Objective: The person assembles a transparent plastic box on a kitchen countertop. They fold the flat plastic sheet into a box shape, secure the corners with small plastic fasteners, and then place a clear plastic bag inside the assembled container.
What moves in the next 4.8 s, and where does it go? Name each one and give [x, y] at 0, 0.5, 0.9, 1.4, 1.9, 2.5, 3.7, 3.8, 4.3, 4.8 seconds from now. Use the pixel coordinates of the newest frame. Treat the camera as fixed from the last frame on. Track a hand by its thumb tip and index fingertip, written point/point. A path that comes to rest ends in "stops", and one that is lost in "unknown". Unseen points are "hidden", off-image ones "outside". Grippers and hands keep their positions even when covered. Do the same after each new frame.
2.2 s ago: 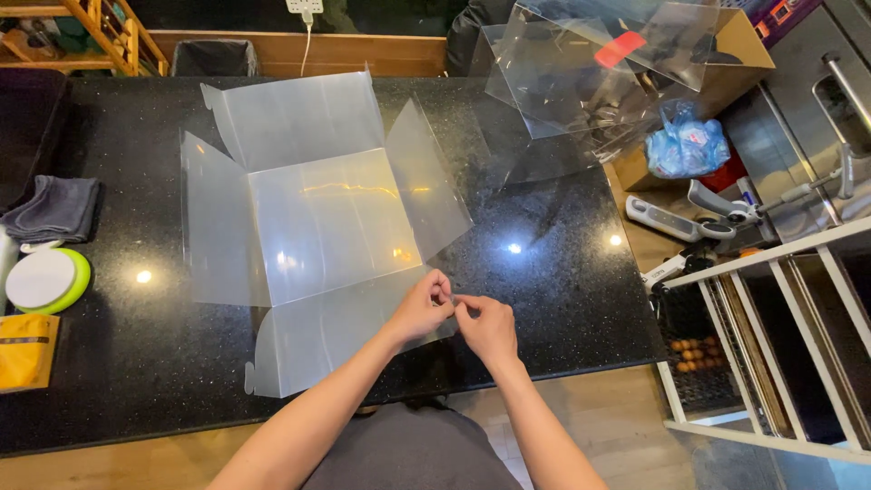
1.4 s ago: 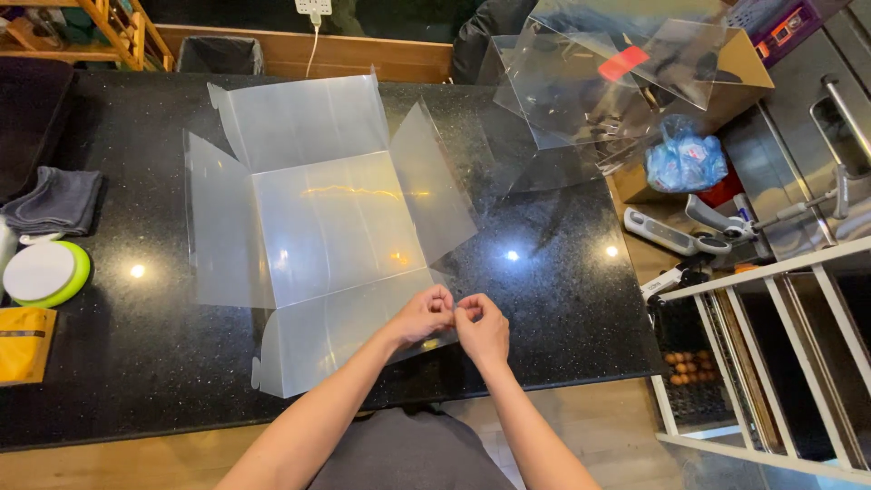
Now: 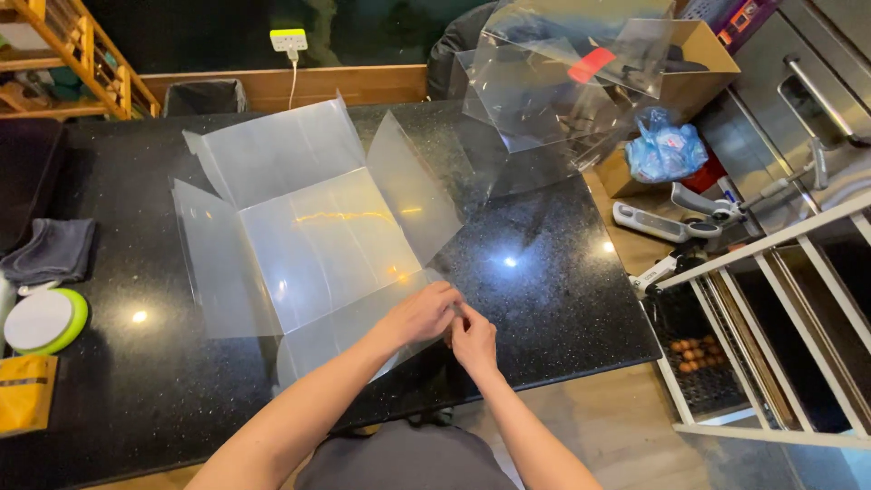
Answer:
left hand: [449, 313]/[455, 308] [458, 289]/[454, 289] [470, 290]/[457, 286] [466, 294]/[458, 289] [465, 289]/[457, 289] [459, 297]/[458, 288] [437, 311]/[437, 308] [439, 310]/[439, 307] [446, 335]/[445, 319] [454, 344]/[438, 330]
right hand: [458, 318]/[454, 303] [463, 301]/[459, 285] [463, 302]/[454, 293] [464, 308]/[452, 293] [461, 306]/[452, 294] [462, 291]/[453, 298] [464, 307]/[463, 306] [459, 308]/[457, 313] [458, 313]/[458, 308] [458, 309]/[460, 306]

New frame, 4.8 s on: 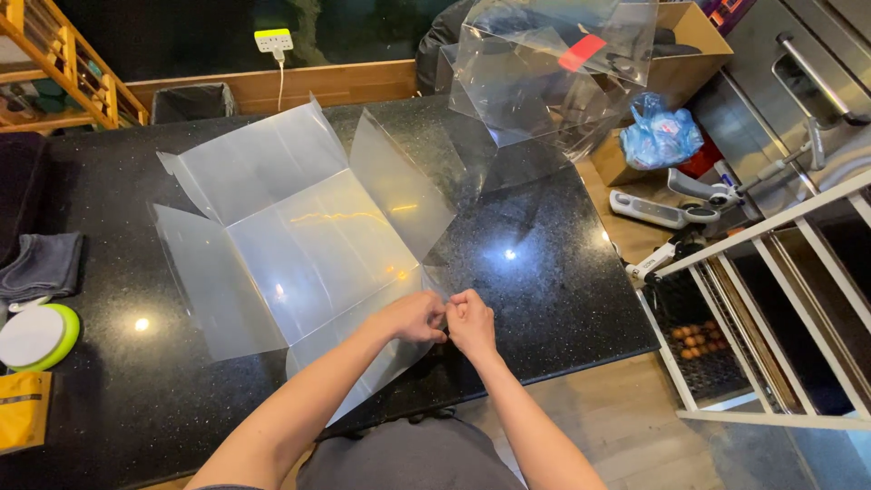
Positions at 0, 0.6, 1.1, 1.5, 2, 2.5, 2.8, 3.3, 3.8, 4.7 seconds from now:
clear plastic box sheet: [321, 256] [320, 255] [320, 254] [321, 255] [320, 252] [319, 254] [321, 253] [319, 254] [315, 251] [283, 245]
thin protective plastic film: hidden hidden hidden [430, 287] [427, 289] [427, 291] [423, 297] [417, 307] [407, 299] [361, 315]
left hand: [447, 342]/[431, 328] [429, 353]/[422, 336] [421, 357]/[416, 336] [423, 350]/[413, 335] [402, 362]/[401, 337] [406, 364]/[402, 341] [411, 366]/[399, 346] [417, 323]/[387, 291] [401, 342]/[390, 297] [332, 364]/[334, 346]
right hand: [451, 307]/[453, 303] [448, 310]/[452, 303] [449, 301]/[457, 293] [437, 311]/[446, 285] [438, 308]/[448, 280] [440, 309]/[449, 280] [444, 311]/[453, 298] [454, 310]/[451, 329] [428, 291]/[410, 304] [353, 365]/[341, 361]

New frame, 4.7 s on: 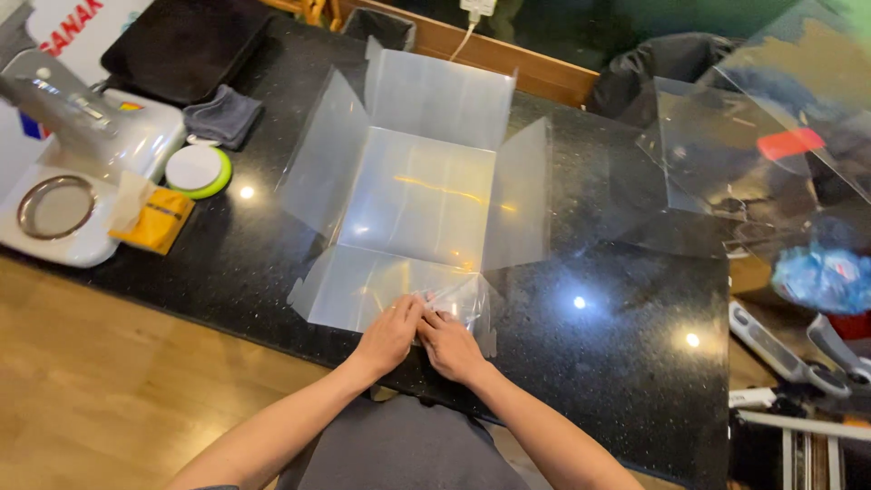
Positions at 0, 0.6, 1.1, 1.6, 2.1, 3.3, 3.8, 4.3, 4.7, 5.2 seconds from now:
thin protective plastic film: [452, 298] [409, 295] [420, 298] [420, 298] [416, 298] [388, 292] stops
left hand: [405, 326]/[416, 312] [373, 318]/[370, 318] [382, 306]/[377, 306] [392, 294]/[387, 290] [347, 329]/[320, 308] [296, 312]/[280, 319] [298, 302]/[298, 299] [295, 290]/[289, 292] [272, 296]/[278, 298] [275, 297]/[278, 304]
right hand: [423, 338]/[414, 327] [388, 342]/[376, 317] [382, 340]/[375, 315] [357, 319]/[361, 311] [350, 304]/[350, 311] [358, 298]/[352, 301] [358, 299]/[353, 300] [362, 303]/[360, 305] stops

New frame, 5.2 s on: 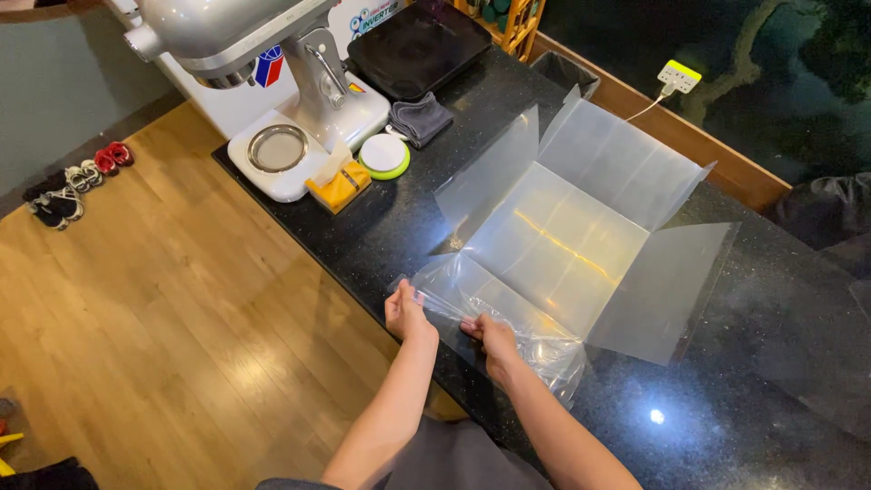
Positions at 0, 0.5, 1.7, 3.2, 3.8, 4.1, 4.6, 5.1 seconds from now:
clear plastic box sheet: [555, 249] [555, 249] [549, 263] [535, 292] [543, 298] [549, 299] [547, 300] [552, 304]
thin protective plastic film: [497, 323] [504, 324] [534, 358] [508, 383] [528, 398] [537, 398] [534, 386] [530, 381]
left hand: [404, 282]/[403, 289] [439, 284]/[435, 286] [508, 312]/[514, 319] [610, 381]/[614, 353] [618, 364]/[638, 370] [613, 362]/[643, 372] [602, 349]/[627, 351] [599, 342]/[608, 349]
right hand: [474, 322]/[467, 324] [479, 318]/[463, 316] [484, 380]/[492, 379] [570, 355]/[591, 344] [617, 391]/[609, 374] [639, 394]/[625, 371] [688, 411]/[638, 369] [680, 376]/[646, 350]

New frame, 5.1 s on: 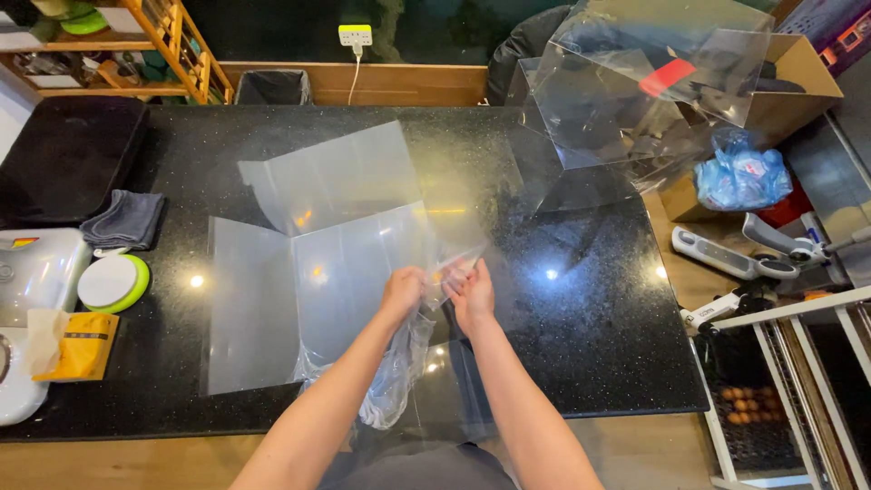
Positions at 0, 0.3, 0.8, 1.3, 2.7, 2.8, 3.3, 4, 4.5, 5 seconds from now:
clear plastic box sheet: [367, 283] [380, 285] [389, 281] [398, 278] [404, 279] [406, 280] [415, 278] [416, 273] [413, 282] [444, 284]
thin protective plastic film: [397, 354] [402, 343] [402, 337] [401, 339] [406, 316] [408, 317] [415, 325] [419, 305] stops
left hand: [420, 281]/[431, 280] [423, 284]/[429, 289] [429, 286]/[435, 291] [423, 289]/[429, 296] [406, 330]/[404, 342] [407, 327]/[407, 335] [442, 282]/[444, 221] [454, 237]/[449, 232] [438, 242]/[440, 249] [445, 284]/[441, 299]
right hand: [484, 258]/[456, 257] [507, 241]/[463, 250] [497, 214]/[460, 220] [510, 211]/[466, 220] [485, 160]/[485, 156] [488, 166]/[484, 163] [485, 199]/[485, 190] [489, 216]/[487, 204] [451, 204]/[445, 195] [397, 208]/[405, 159]

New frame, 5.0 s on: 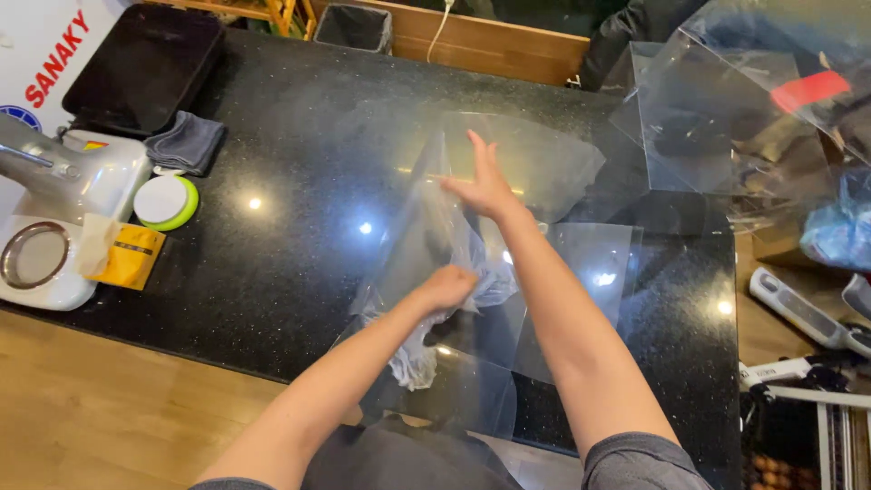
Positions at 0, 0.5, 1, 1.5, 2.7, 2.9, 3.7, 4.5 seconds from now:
clear plastic box sheet: [476, 279] [468, 272] [454, 275] [449, 269] [450, 264] [448, 264] [441, 272] [458, 270]
thin protective plastic film: [442, 293] [448, 279] [419, 299] [423, 293] [420, 292] [414, 299] [400, 317] [410, 321]
left hand: [478, 278]/[471, 291] [463, 303]/[449, 305] [413, 214]/[405, 240] [432, 235]/[421, 248] [407, 249]/[398, 252] [414, 257]/[406, 261] [405, 240]/[388, 246] [409, 259]/[406, 263]
right hand: [446, 188]/[467, 135] [418, 152]/[424, 142] [420, 167]/[412, 145] [400, 153]/[387, 145] [418, 159]/[417, 163] [399, 193]/[415, 185] [398, 277]/[389, 279] [391, 200]/[390, 194]

